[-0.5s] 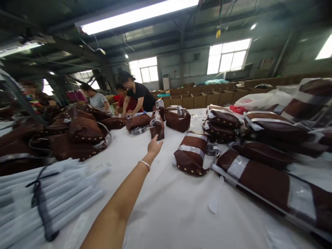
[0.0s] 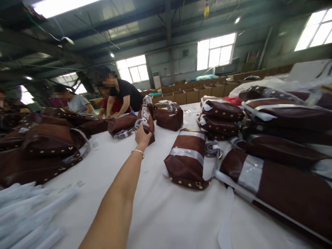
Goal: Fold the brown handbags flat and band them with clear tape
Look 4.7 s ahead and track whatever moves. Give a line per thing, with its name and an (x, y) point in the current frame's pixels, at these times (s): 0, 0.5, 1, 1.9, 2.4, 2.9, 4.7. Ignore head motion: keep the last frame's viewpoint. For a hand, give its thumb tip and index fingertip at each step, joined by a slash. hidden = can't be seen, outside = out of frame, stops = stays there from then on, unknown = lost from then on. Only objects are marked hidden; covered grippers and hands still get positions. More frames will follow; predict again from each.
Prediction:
brown studded handbag: (146, 129) (107, 213) hidden hidden hidden hidden hidden
left hand: (150, 132)/(141, 123) outside/(13, 178) unknown

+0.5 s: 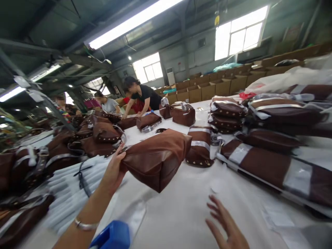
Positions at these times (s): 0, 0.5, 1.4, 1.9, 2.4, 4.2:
brown studded handbag: (157, 159) outside outside outside outside (189, 245)
left hand: (126, 151)/(124, 143) (142, 247)/(143, 232) outside outside outside outside
right hand: (212, 219)/(212, 197) outside outside outside outside outside

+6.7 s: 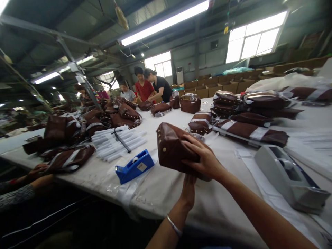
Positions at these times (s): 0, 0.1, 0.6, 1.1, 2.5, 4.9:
brown studded handbag: (183, 151) (199, 165) (201, 169) (199, 167) (198, 166) (186, 164)
left hand: (192, 172)/(194, 163) (203, 186)/(208, 181) (184, 183)/(188, 171) (176, 184)/(178, 173) (188, 192)/(197, 182) (197, 186)/(198, 169)
right hand: (186, 162)/(183, 145) (188, 173)/(179, 158) (221, 182)/(209, 168) (225, 180)/(209, 173) (197, 179)/(191, 163) (159, 139)/(156, 136)

